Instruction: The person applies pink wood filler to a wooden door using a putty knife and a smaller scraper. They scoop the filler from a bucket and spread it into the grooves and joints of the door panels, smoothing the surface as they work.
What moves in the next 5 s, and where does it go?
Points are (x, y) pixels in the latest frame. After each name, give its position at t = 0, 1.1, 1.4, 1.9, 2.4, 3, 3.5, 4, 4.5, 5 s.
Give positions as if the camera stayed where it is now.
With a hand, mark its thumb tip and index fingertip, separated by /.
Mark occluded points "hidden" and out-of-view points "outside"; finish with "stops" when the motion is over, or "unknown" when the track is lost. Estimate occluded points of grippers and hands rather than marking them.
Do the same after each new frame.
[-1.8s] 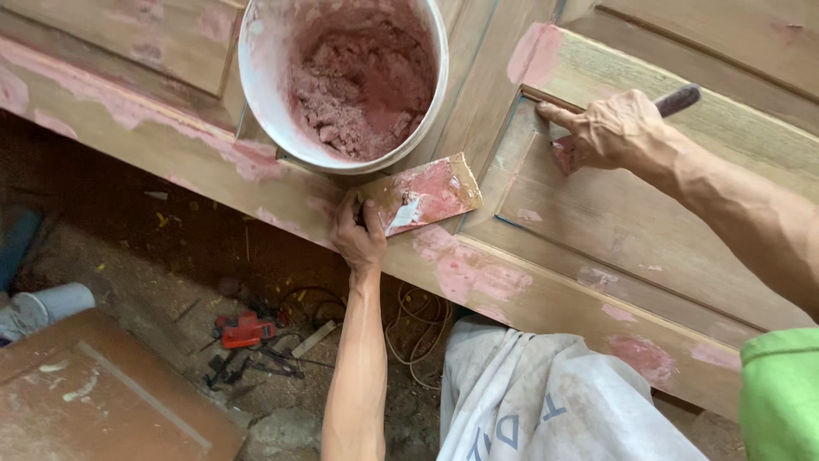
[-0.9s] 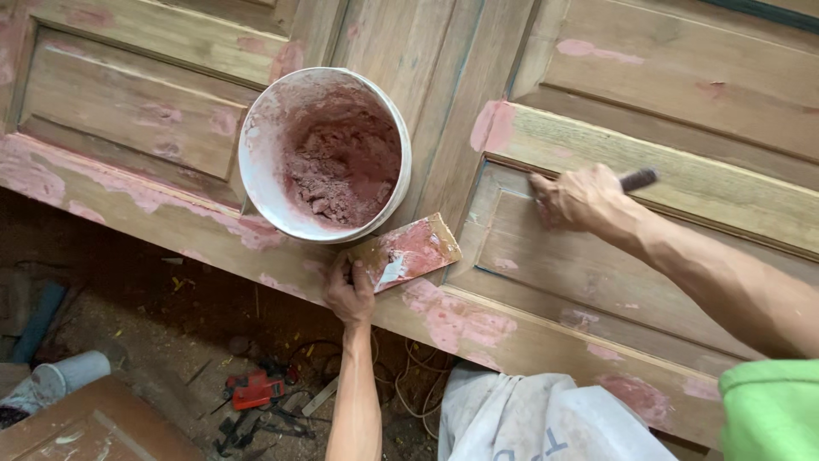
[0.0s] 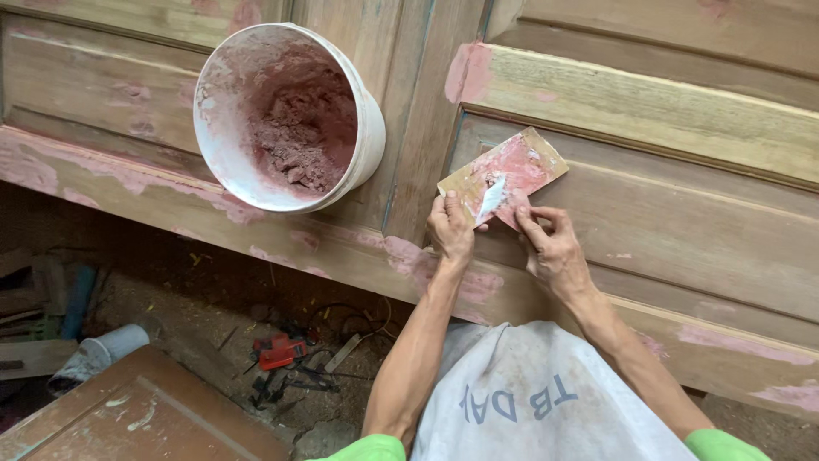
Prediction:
small rectangular filler mixing board: (504, 175) (525, 180) (521, 184) (530, 183) (525, 187) (519, 189) (450, 246) (421, 265) (455, 246) (503, 229)
putty knife with dark handle: (517, 214) (557, 62) (548, 55) (551, 69) (582, 66) (759, 299) (726, 262) (618, 251) (598, 282) (511, 258)
left hand: (451, 190)/(466, 194) (484, 181)/(476, 189) (485, 182)/(476, 189) (486, 183)/(477, 188) (480, 188)/(473, 198) (471, 189)/(465, 202) (411, 285)/(420, 274) (387, 310)/(399, 300) (404, 271)/(412, 263) (451, 226)/(451, 235)
right hand: (527, 237)/(518, 211) (549, 85)/(554, 63) (537, 74)/(541, 68) (553, 84)/(549, 86) (581, 80)/(585, 69) (769, 300)/(768, 292) (724, 265)/(726, 253) (614, 272)/(614, 262) (594, 295)/(595, 279) (525, 294)/(511, 265)

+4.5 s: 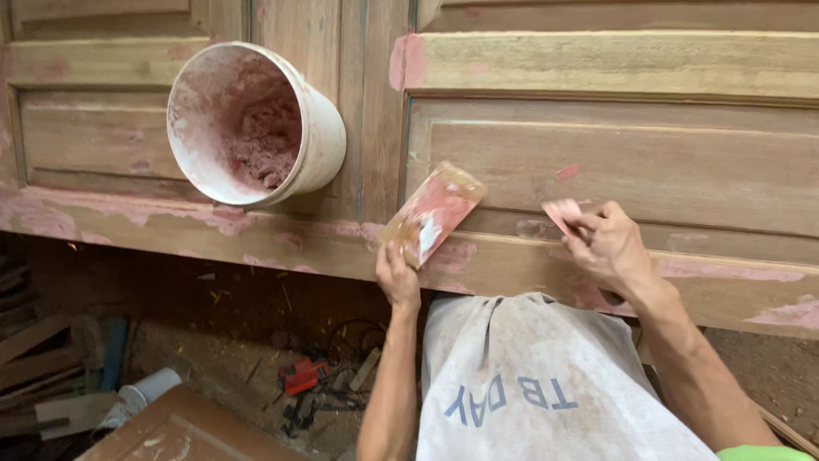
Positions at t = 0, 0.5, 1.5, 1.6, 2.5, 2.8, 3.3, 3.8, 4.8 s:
small rectangular filler mixing board: (434, 214) (472, 187) (388, 196) (388, 196) (381, 194) (370, 197) (382, 162) (505, 202) (671, 188)
putty knife with dark handle: (567, 219) (481, 211) (464, 188) (460, 176) (564, 180) (587, 191) (468, 176) (567, 271) outside
left hand: (389, 243)/(399, 236) (423, 192)/(427, 203) (336, 200)/(346, 198) (335, 200)/(346, 196) (329, 199)/(342, 201) (321, 204)/(333, 212) (335, 177)/(347, 176) (455, 181)/(458, 198) (617, 176)/(608, 175)
right hand: (565, 232)/(565, 217) (500, 242)/(483, 218) (460, 191)/(459, 181) (452, 192)/(449, 177) (539, 210)/(543, 205) (570, 196)/(569, 194) (465, 194)/(471, 183) (556, 279)/(565, 267) outside

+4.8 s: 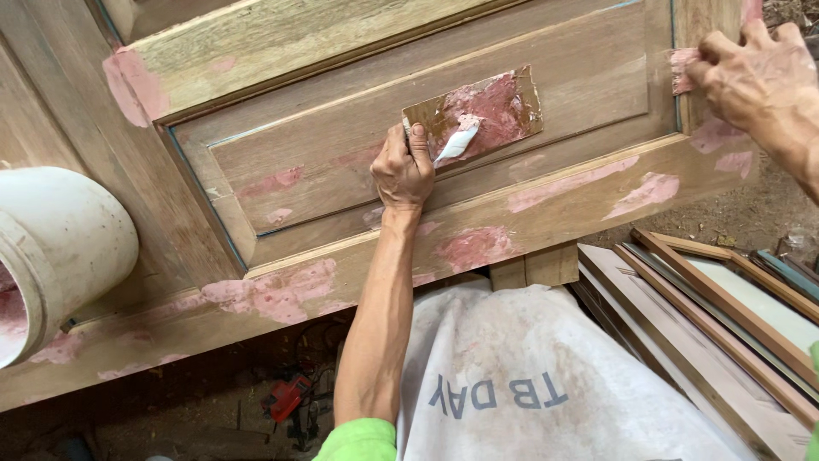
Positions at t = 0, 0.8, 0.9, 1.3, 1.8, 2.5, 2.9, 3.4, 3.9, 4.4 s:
small rectangular filler mixing board: (473, 115) (470, 118) (468, 117) (483, 117) (486, 118) (484, 116) (479, 117) (477, 111) (482, 111) (492, 116)
putty knife with dark handle: (687, 70) (508, 143) (494, 139) (719, 114) (700, 113) (678, 158) (500, 192) (503, 132) (496, 137) (740, 107)
left hand: (416, 124)/(413, 123) (418, 126)/(395, 101) (415, 125)/(392, 99) (424, 126)/(401, 100) (425, 125)/(402, 100) (425, 125)/(402, 100) (421, 125)/(399, 100) (424, 120)/(401, 96) (429, 122)/(406, 96) (432, 122)/(410, 97)
right hand: (724, 86)/(706, 75) (526, 163)/(513, 143) (512, 160)/(497, 139) (707, 100)/(696, 92) (733, 89)/(722, 68) (696, 140)/(689, 117) (510, 183)/(504, 131) (535, 158)/(498, 136) (516, 171)/(500, 147) (738, 139)/(743, 98)

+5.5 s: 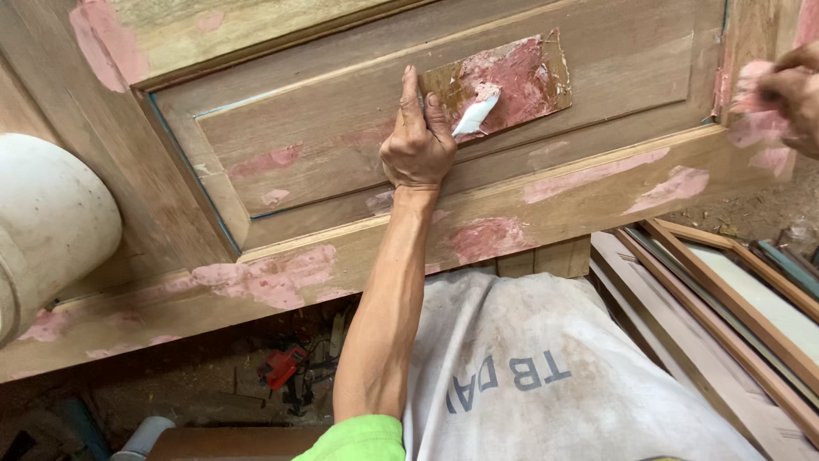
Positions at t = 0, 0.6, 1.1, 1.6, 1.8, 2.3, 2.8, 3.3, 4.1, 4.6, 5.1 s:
putty knife with dark handle: (755, 87) (731, 108) (713, 157) (696, 131) (702, 146) (678, 131) (508, 108) (519, 114) (745, 21) (788, 6) (749, 22)
right hand: (746, 109)/(745, 95) (742, 110)/(734, 76) (737, 133)/(739, 91) (712, 113)/(716, 47) (716, 133)/(716, 81) (701, 139)/(687, 113) (528, 129)/(512, 113) (547, 157)/(526, 126) (781, 29)/(765, 17) (742, 34)/(735, 20) (751, 32)/(742, 8)

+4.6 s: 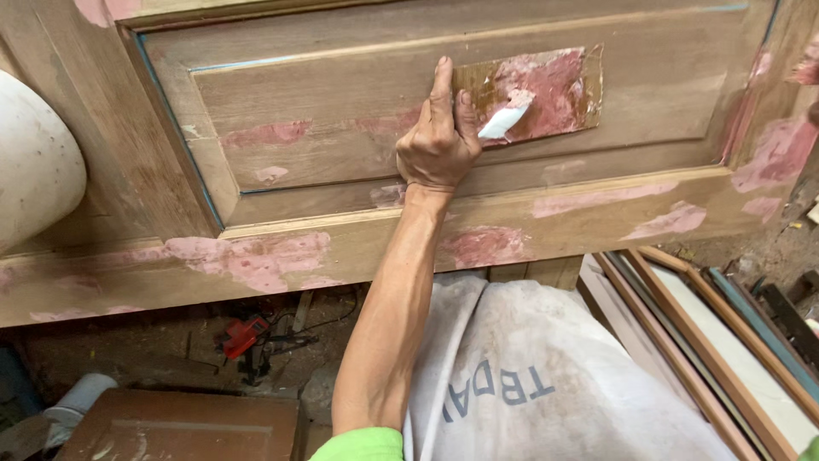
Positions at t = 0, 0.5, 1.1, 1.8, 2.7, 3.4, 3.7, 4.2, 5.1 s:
small rectangular filler mixing board: (527, 95) (527, 98) (528, 101) (533, 99) (531, 105) (508, 104) (510, 104) (513, 104) (521, 102)
putty knife with dark handle: (806, 64) (768, 73) (723, 144) (720, 104) (778, 166) (526, 128) (522, 129) (777, 37) (814, 10)
left hand: (461, 97)/(440, 62) (461, 102)/(440, 68) (462, 101)/(440, 68) (464, 101)/(440, 68) (462, 105)/(441, 71) (447, 109)/(427, 75) (448, 107)/(428, 73) (448, 106)/(426, 74) (458, 106)/(437, 74)
right hand: (759, 84)/(754, 69) (768, 83)/(763, 59) (748, 125)/(745, 90) (756, 82)/(754, 24) (798, 177)/(775, 152) (545, 154)/(534, 139) (543, 162)/(524, 142) (805, 45)/(795, 37) (759, 58)/(751, 50)

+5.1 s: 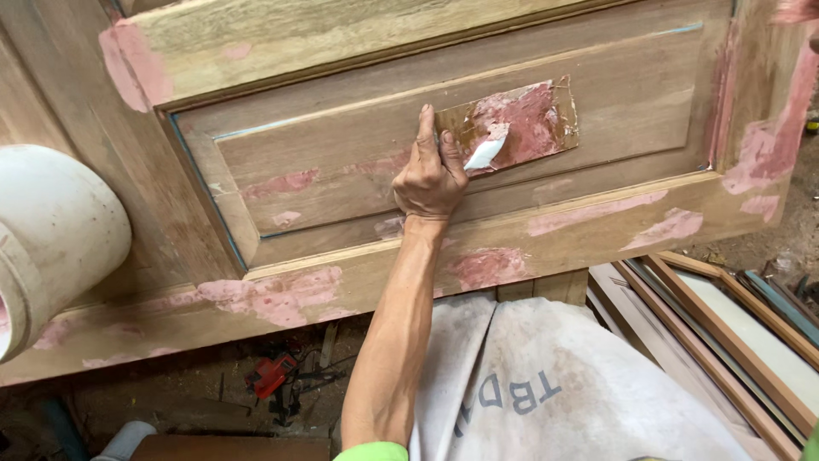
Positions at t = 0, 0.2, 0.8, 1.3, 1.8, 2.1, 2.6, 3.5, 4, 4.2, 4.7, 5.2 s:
small rectangular filler mixing board: (505, 128) (504, 131) (503, 138) (506, 132) (504, 136) (506, 134) (509, 134) (506, 137) (507, 134) (507, 134) (509, 137) (515, 144)
putty knife with dark handle: (796, 10) (751, 26) (735, 98) (723, 150) (714, 158) (715, 162) (774, 148) (712, 130) (693, 135) (691, 182) (713, 194) (720, 212)
right hand: (747, 59)/(738, 53) (755, 58)/(743, 49) (749, 71)/(732, 58) (757, 173)/(736, 151) (740, 176)/(726, 157) (738, 176)/(724, 158) (756, 167)/(748, 148) (740, 117)/(731, 63) (717, 114)/(720, 65) (691, 165)/(713, 119) (720, 191)/(717, 150) (724, 212)/(735, 159)

